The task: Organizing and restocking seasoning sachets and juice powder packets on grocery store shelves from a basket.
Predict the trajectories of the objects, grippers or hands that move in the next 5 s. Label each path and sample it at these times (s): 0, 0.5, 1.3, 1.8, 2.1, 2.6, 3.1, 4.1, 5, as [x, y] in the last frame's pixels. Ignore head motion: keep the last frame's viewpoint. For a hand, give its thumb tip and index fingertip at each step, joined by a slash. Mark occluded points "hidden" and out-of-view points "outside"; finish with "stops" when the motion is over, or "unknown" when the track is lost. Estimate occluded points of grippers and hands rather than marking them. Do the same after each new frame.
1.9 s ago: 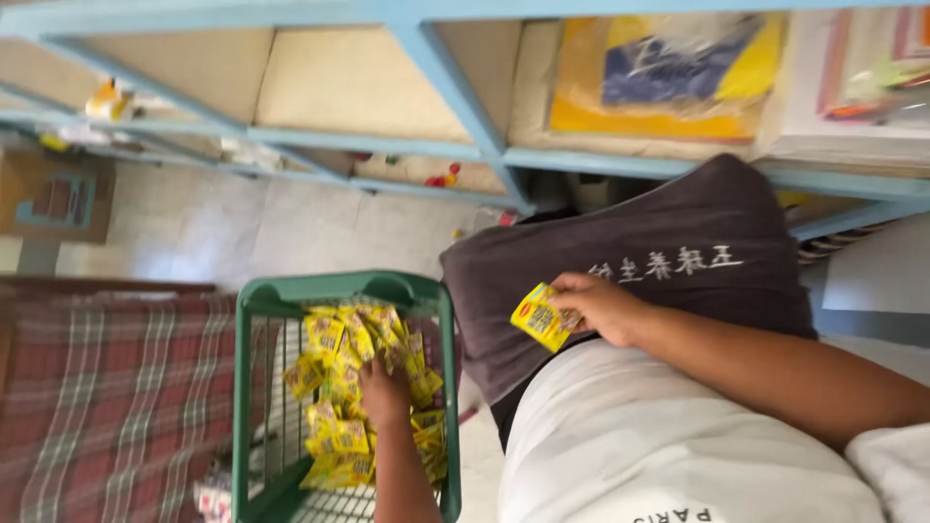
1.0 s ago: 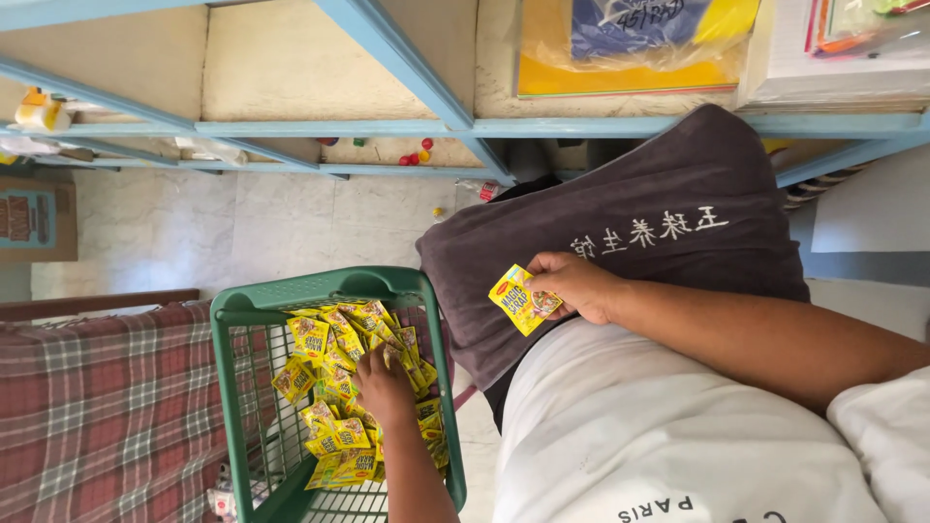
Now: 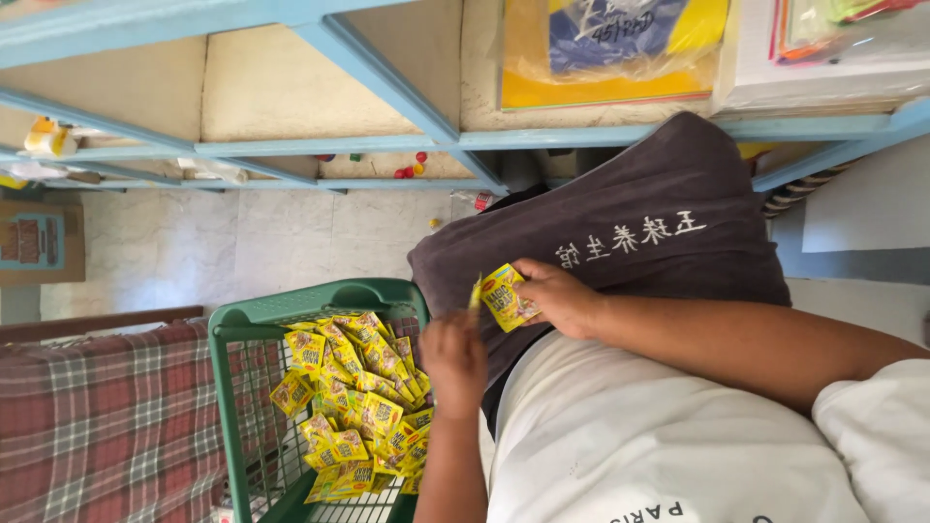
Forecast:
yellow Magic Sarap sachet: [507, 298] [508, 269] [484, 310] [465, 311] [470, 308] [513, 240] outside outside hidden
yellow Magic Sarap sachet: [475, 295] [495, 281] [481, 315] [463, 315] [468, 312] [513, 245] outside outside outside
left hand: [463, 329]/[464, 315] [515, 326]/[522, 304] [472, 325]/[473, 294] [456, 326]/[449, 299] [456, 324]/[448, 301] [480, 251]/[485, 231] outside outside [571, 207]/[593, 185]
right hand: [512, 284]/[497, 278] [505, 280]/[495, 273] [496, 318]/[480, 301] [479, 319]/[468, 297] [483, 317]/[478, 295] [536, 251]/[531, 232] outside outside outside

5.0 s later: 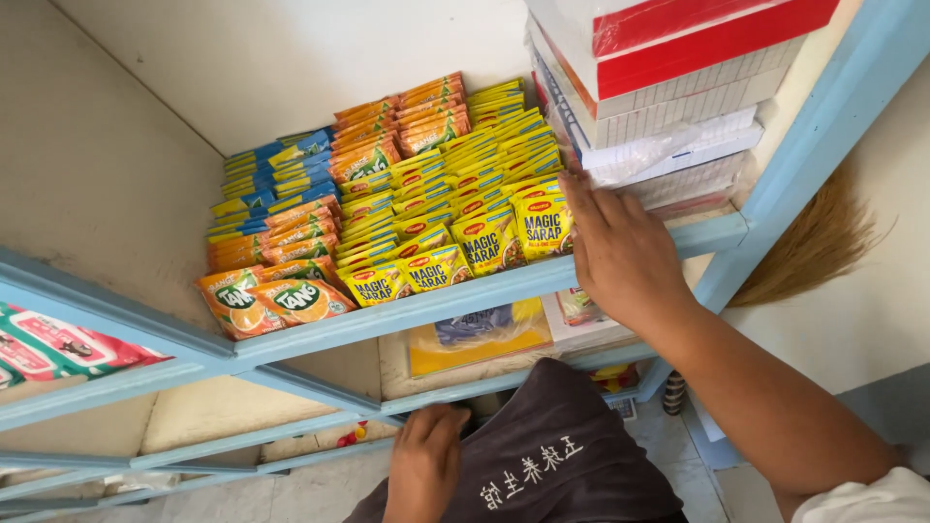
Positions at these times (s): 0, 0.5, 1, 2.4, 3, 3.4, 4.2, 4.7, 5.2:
left hand: [456, 433]/[465, 414] [386, 516]/[391, 498] outside outside outside outside outside outside outside
right hand: [579, 238]/[571, 174] outside [503, 516]/outside [516, 393]/[514, 378] [514, 394]/[512, 378] [518, 398]/[516, 386] [516, 394]/[513, 381] [516, 394]/[513, 381] [465, 460]/[460, 451]

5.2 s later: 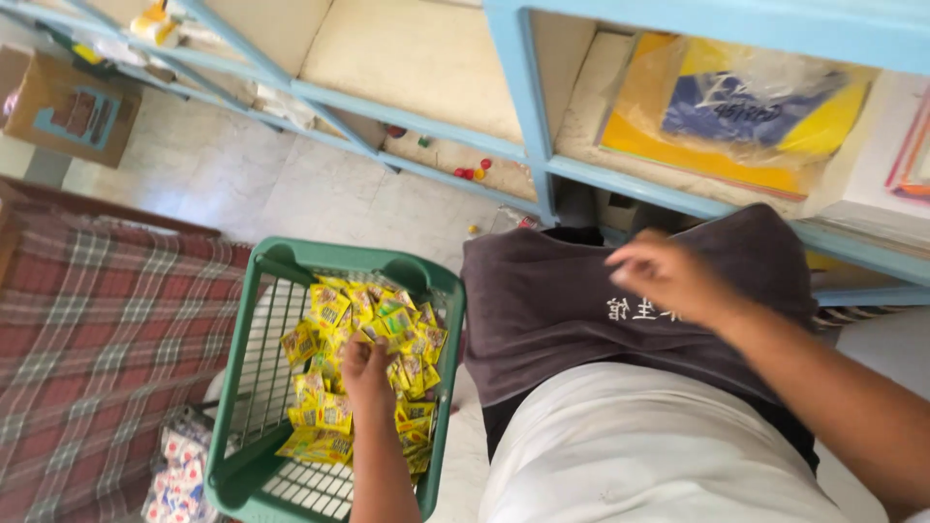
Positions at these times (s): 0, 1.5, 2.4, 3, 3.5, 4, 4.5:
yellow Magic Sarap sachet: [384, 328] [599, 273] [582, 313] [579, 333] [789, 183] outside outside
yellow Magic Sarap sachet: hidden [535, 308] [549, 329] [571, 307] [779, 189] outside outside
left hand: [382, 343]/[375, 335] [515, 313]/[517, 312] [533, 325]/[535, 320] [546, 319]/[543, 317] [732, 193]/[745, 167] outside outside
right hand: [618, 279]/[613, 268] [609, 286]/[613, 263] [583, 298]/[567, 303] [588, 318]/[593, 274] [830, 216]/[863, 177] outside outside

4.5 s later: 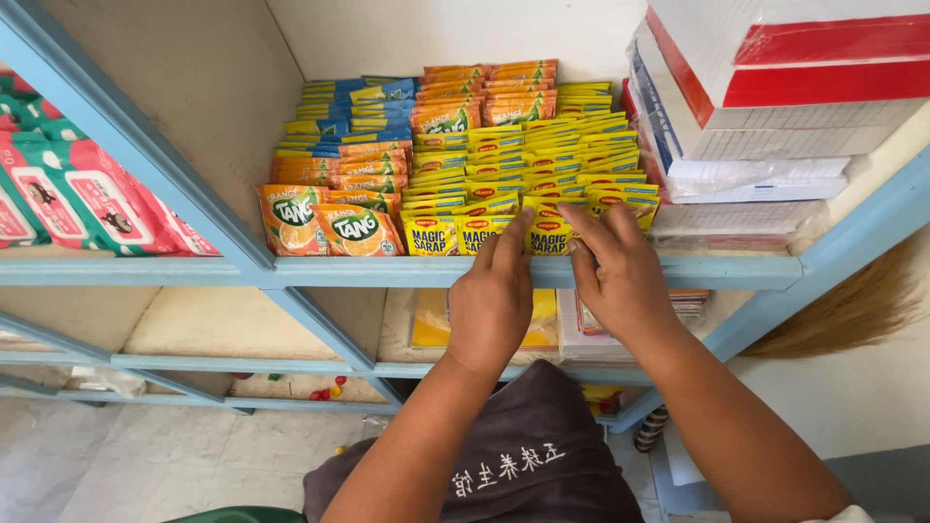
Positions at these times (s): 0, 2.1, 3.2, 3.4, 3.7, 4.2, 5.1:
yellow Magic Sarap sachet: [549, 232] hidden hidden hidden hidden hidden [571, 239]
yellow Magic Sarap sachet: hidden hidden outside outside [422, 512] outside [441, 447]
yellow Magic Sarap sachet: hidden hidden outside outside outside outside [434, 451]
left hand: [523, 256]/[525, 214] outside outside outside outside outside [418, 463]/[415, 431]
right hand: [576, 247]/[564, 208] [598, 382]/[590, 378] outside/[420, 519] outside/[421, 522] [424, 506]/[416, 505] [425, 506]/[415, 513] [463, 458]/[454, 440]

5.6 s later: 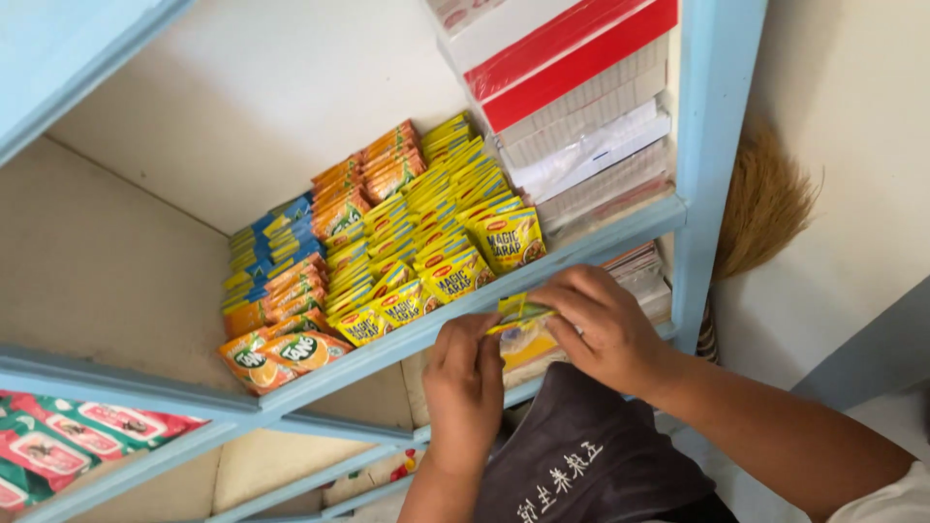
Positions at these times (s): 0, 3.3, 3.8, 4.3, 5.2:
left hand: [488, 339]/[492, 317] outside outside outside outside
right hand: [549, 323]/[532, 296] [518, 323]/[510, 309] outside unknown

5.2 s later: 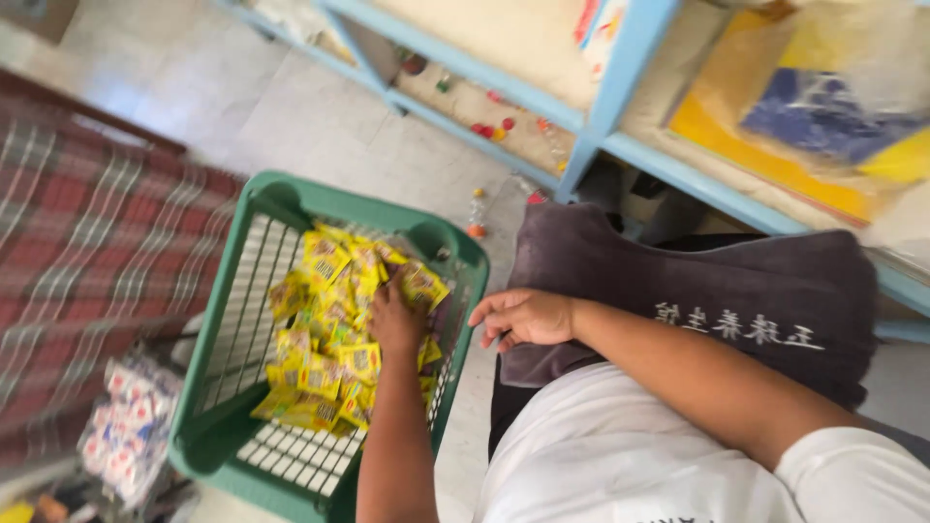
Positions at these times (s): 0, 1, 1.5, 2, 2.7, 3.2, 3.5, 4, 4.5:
yellow Magic Sarap sachet: hidden [465, 307] [569, 276] [618, 314] [528, 287] [562, 290] [536, 287] [575, 286] [566, 295]
yellow Magic Sarap sachet: hidden hidden hidden [411, 295] [491, 292] [540, 283] [523, 293] [580, 280] [573, 289]
left hand: [429, 304]/[397, 271] [464, 320]/[460, 289] [442, 310]/[439, 277] [426, 334]/[429, 318] [479, 321]/[485, 312] [518, 299]/[520, 276] [499, 314]/[494, 289] [491, 329]/[499, 301] [411, 375]/[414, 354]
right hand: [489, 318]/[474, 319] [479, 322]/[458, 285] [580, 284]/[569, 267] [618, 319]/[608, 298] [522, 268]/[508, 260] [547, 284]/[526, 265] [546, 299]/[526, 276] [570, 291]/[555, 267] [570, 293]/[544, 279]

